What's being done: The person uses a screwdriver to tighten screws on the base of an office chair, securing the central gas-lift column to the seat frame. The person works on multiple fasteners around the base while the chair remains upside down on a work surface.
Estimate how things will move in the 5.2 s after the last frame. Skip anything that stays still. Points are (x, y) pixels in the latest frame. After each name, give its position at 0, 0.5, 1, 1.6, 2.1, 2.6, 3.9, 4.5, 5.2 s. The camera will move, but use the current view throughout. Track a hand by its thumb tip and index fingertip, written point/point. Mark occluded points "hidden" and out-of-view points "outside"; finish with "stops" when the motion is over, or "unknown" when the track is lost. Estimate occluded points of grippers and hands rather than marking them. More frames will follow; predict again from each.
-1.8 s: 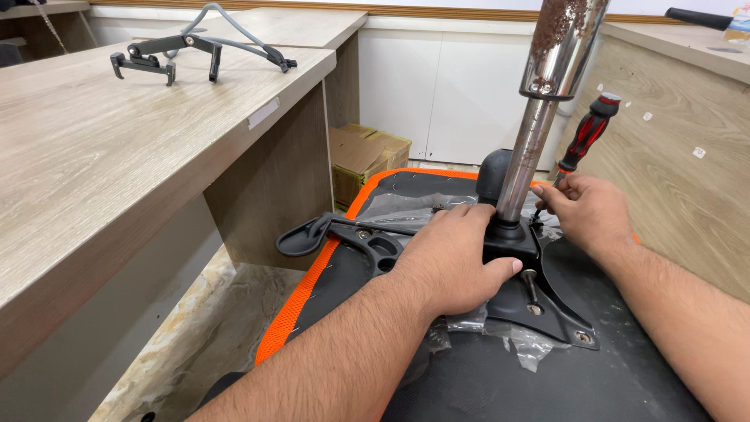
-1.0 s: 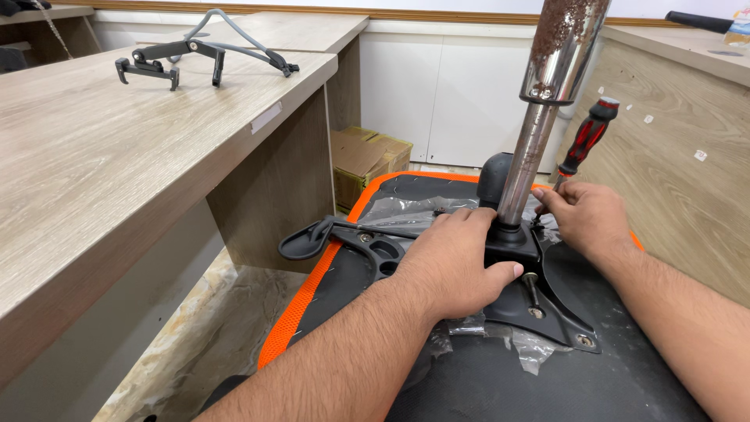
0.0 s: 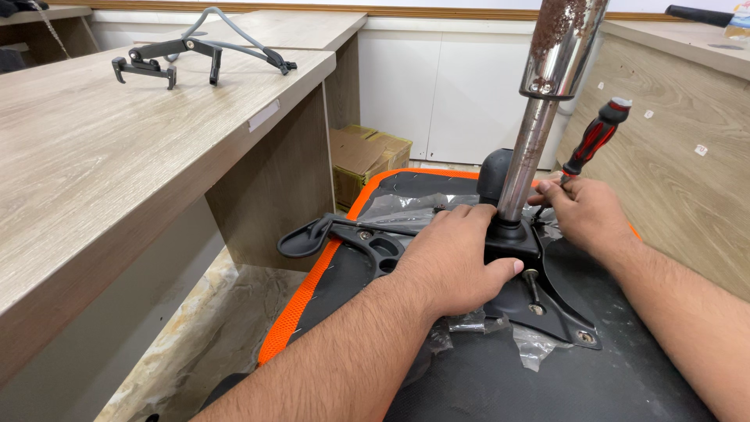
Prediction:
right hand: (544, 183)/(538, 196) (542, 191)/(546, 206) (557, 177)/(571, 161) (612, 131)/(633, 96) (564, 134)/(594, 94) (564, 138)/(576, 142) (562, 142)/(577, 137) (562, 147)/(570, 131) (556, 153)/(560, 153)

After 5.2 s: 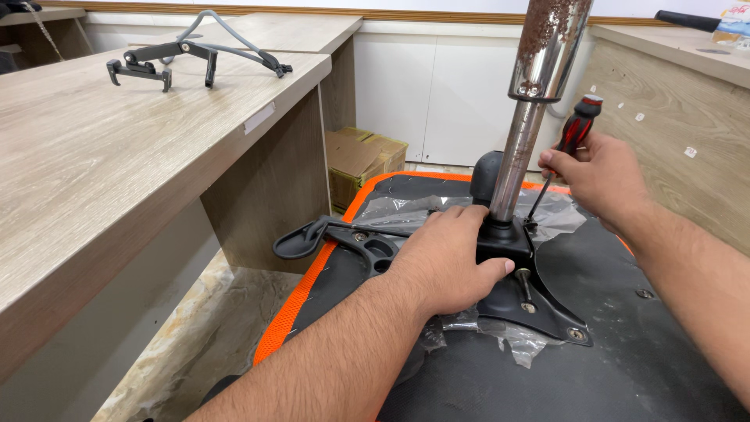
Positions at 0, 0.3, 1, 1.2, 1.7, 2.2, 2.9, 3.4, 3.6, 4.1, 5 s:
red and black screwdriver: (568, 140) (579, 141) (574, 143) (569, 143) (565, 139) (558, 142) (580, 148) (564, 147) (557, 142) (559, 139) (563, 138)
right hand: (545, 155)/(550, 155) (550, 151)/(560, 156) (554, 135)/(565, 123) (552, 149)/(577, 147) (548, 147)/(571, 146) (538, 159)/(564, 155) (575, 135)/(602, 94) (561, 130)/(565, 96) (542, 136)/(563, 100) (548, 134)/(559, 129) (547, 146)/(548, 131)

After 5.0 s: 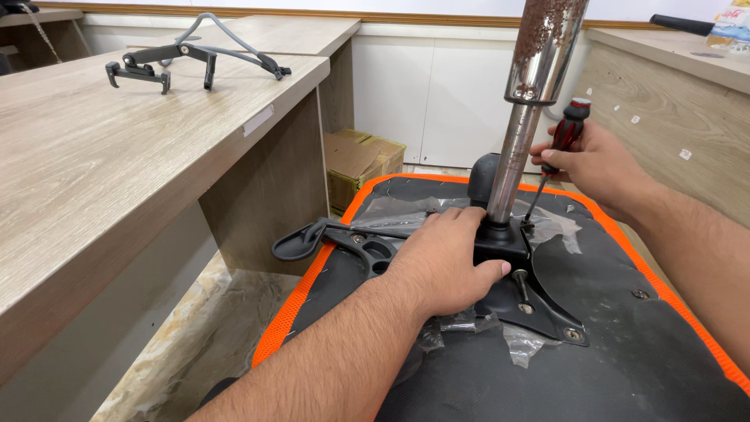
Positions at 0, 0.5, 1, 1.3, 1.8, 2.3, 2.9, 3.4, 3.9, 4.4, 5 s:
right hand: (545, 148)/(546, 133) (542, 156)/(554, 152) (535, 167)/(555, 169) (574, 132)/(582, 109) (558, 140)/(578, 111) (550, 141)/(560, 106) (546, 143)/(569, 102) (542, 142)/(566, 102) (539, 146)/(562, 106) (540, 147)/(568, 103) (544, 147)/(560, 97)

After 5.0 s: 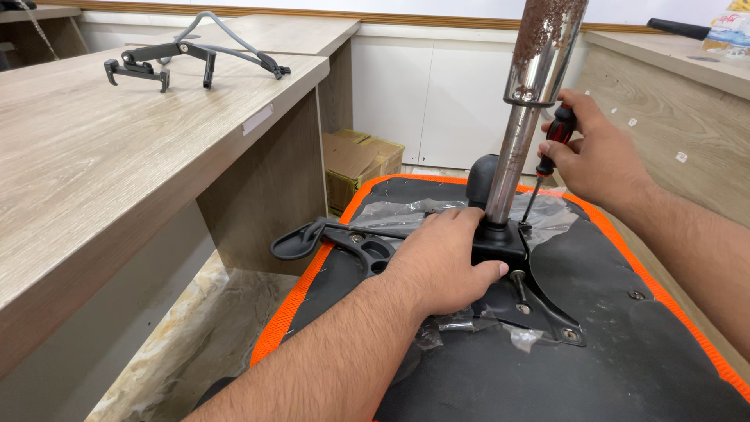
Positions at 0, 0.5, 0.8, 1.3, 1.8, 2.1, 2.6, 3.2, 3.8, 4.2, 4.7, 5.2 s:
red and black screwdriver: (553, 145) (554, 143) (553, 140) (553, 141) (552, 144) (561, 148) (562, 148) (563, 149) (537, 152) (548, 144) (544, 148) (555, 144)
right hand: (544, 148)/(560, 98) (546, 146)/(565, 99) (541, 139)/(562, 86) (541, 144)/(561, 94) (534, 147)/(542, 134) (541, 159)/(554, 158) (558, 140)/(568, 98) (554, 145)/(564, 103) (537, 154)/(541, 119) (539, 144)/(561, 108) (534, 152)/(555, 122) (547, 146)/(565, 99)

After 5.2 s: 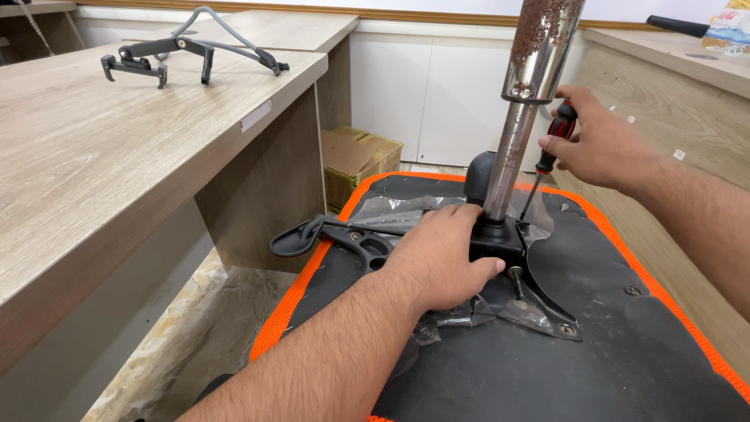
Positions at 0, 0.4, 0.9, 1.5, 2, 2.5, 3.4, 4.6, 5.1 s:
red and black screwdriver: (553, 142) (554, 147) (551, 146) (554, 141) (552, 142) (551, 144) (555, 144) (588, 138) (583, 214)
left hand: (498, 264)/(475, 209) (498, 267)/(474, 212) (498, 265)/(474, 210) (497, 266)/(474, 211) (498, 265)/(475, 211) (496, 267)/(474, 212) (497, 267)/(475, 211) (499, 264)/(477, 209) (471, 266)/(446, 233)
right hand: (546, 144)/(564, 97) (540, 146)/(567, 122) (543, 146)/(558, 112) (548, 145)/(564, 102) (533, 144)/(571, 106) (538, 142)/(567, 114) (550, 142)/(563, 102) (586, 124)/(630, 86) (593, 181)/(579, 193)

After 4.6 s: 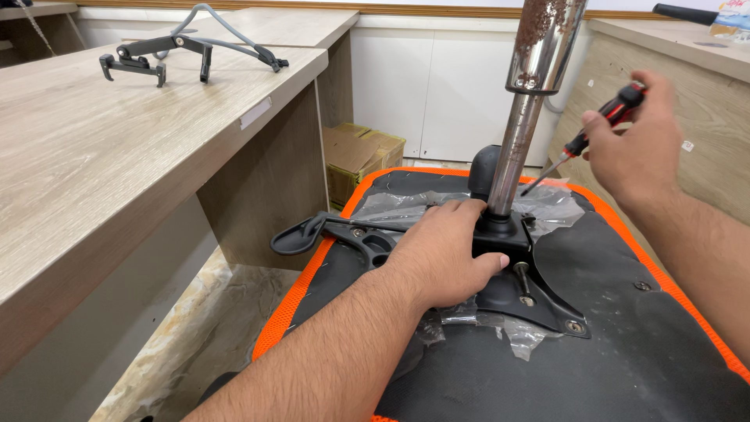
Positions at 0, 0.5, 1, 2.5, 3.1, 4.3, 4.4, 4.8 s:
red and black screwdriver: (593, 129) (588, 207) (561, 226) (583, 211) (579, 176) (458, 204) (455, 202) (438, 166)
left hand: (503, 260)/(480, 204) (474, 262)/(448, 228) (466, 263)/(447, 230) (469, 273)/(452, 234) (388, 190)/(389, 196) (398, 237)/(383, 215) (398, 238)/(384, 217) (397, 230)/(378, 199)
right hand: (591, 115)/(637, 74) (599, 174)/(584, 185) (544, 194)/(547, 178) (577, 166)/(582, 169) (622, 122)/(586, 141) (454, 196)/(466, 183) (452, 191)/(465, 180) (442, 133)/(453, 129)

